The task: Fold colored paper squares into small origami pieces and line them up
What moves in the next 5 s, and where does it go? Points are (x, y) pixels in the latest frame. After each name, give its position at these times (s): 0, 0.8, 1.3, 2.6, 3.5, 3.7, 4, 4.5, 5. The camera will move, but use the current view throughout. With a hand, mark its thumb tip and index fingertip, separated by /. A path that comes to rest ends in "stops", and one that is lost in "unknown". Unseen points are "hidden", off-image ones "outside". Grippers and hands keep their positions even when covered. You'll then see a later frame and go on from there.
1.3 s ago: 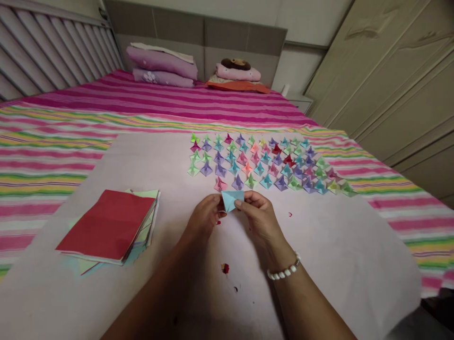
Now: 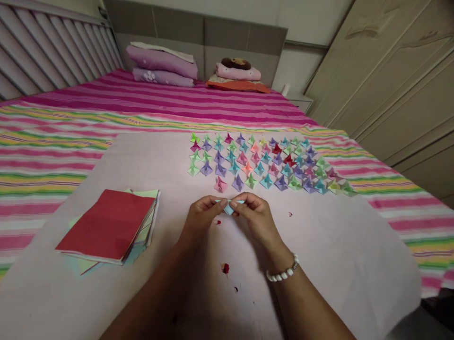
right hand: (231, 201)/(232, 204) (238, 196)/(233, 202) (232, 206)/(229, 196) (234, 199)/(230, 202) (221, 209)/(228, 222) (220, 212)/(227, 224) (223, 207)/(228, 221) (229, 204)/(232, 196) (232, 203)/(235, 196)

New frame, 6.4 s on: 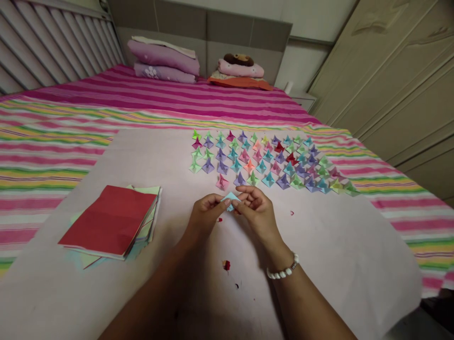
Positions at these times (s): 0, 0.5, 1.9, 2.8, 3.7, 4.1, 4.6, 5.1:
left hand: (233, 200)/(229, 205) (231, 198)/(227, 197) (230, 201)/(230, 199) (230, 198)/(234, 194) (230, 203)/(232, 198) (231, 201)/(232, 200) (234, 203)/(227, 189) (231, 198)/(233, 195)
right hand: (233, 200)/(237, 190) (238, 197)/(240, 183) (234, 199)/(235, 199) (236, 200)/(236, 193) (237, 201)/(238, 196) stops

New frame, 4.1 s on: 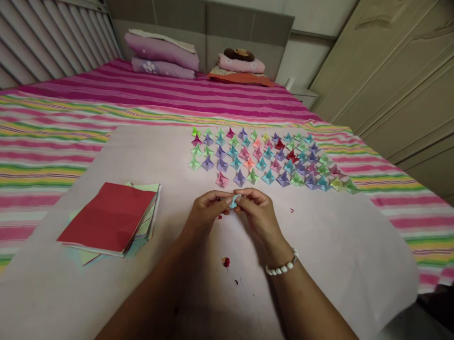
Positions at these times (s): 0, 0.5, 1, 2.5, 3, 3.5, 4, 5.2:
light blue origami piece: (233, 201) (228, 198) (232, 195) (227, 203) (231, 195) (234, 193) (229, 200) (223, 208)
left hand: (231, 199)/(232, 197) (234, 200)/(227, 187) (230, 196)/(232, 193) (226, 194)/(224, 203) (225, 197)/(227, 182) (229, 199)/(233, 192) (227, 197)/(230, 197) (213, 204)/(218, 202)
right hand: (235, 198)/(236, 193) (234, 197)/(235, 196) (233, 198)/(235, 195) (231, 201)/(233, 199) (238, 193)/(239, 191) (239, 192)/(239, 195) (232, 197)/(232, 195) (233, 209)/(229, 207)

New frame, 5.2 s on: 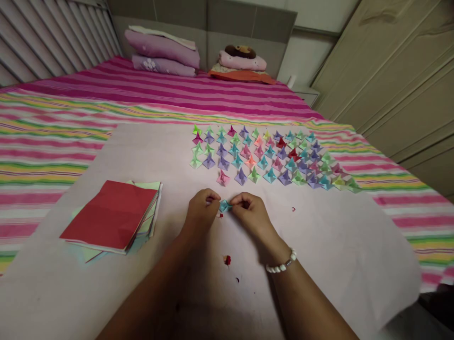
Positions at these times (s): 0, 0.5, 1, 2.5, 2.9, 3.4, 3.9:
light blue origami piece: (224, 206) (226, 206) (224, 204) (223, 196) (215, 169) (187, 131) (185, 129)
left hand: (215, 202)/(220, 200) (219, 205)/(221, 202) (214, 206)/(225, 200) (208, 198)/(210, 182) (217, 203)/(220, 188) (230, 210)/(230, 198) (233, 201)/(235, 191)
right hand: (234, 207)/(231, 205) (233, 207)/(231, 207) (234, 209)/(230, 208) (233, 201)/(228, 202) (223, 173)/(221, 172) (193, 134)/(190, 135) (189, 132)/(187, 132)

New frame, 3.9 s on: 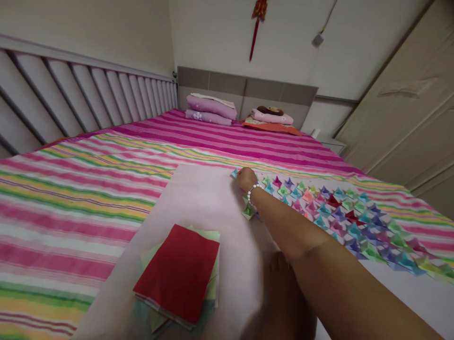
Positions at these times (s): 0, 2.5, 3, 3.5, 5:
red paper square: (180, 270) (176, 272) (310, 259) (313, 251) (310, 274)
right hand: (239, 178)/(236, 176) (206, 267)/(186, 268) (340, 249)/(328, 246) (347, 252)/(335, 246) (331, 285)/(323, 286)

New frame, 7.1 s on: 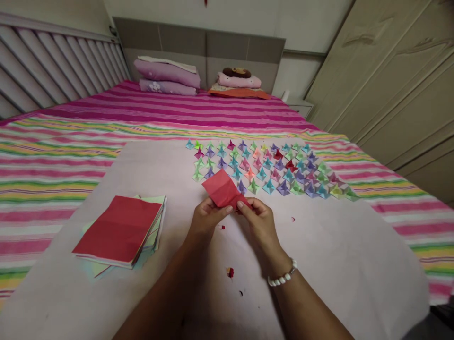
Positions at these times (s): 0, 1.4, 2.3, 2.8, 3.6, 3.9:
red paper square: (223, 191) (240, 199) (245, 215) (245, 220) (236, 204) (238, 210)
left hand: (232, 206)/(229, 198) (233, 207)/(227, 193) (237, 210)/(233, 208) (240, 214)/(237, 206) (226, 201)/(221, 197) (229, 204)/(225, 201)
right hand: (238, 202)/(238, 206) (238, 205)/(238, 197) (238, 206)/(243, 198) (252, 199)/(258, 202) (241, 203)/(242, 209) (251, 198)/(247, 211)

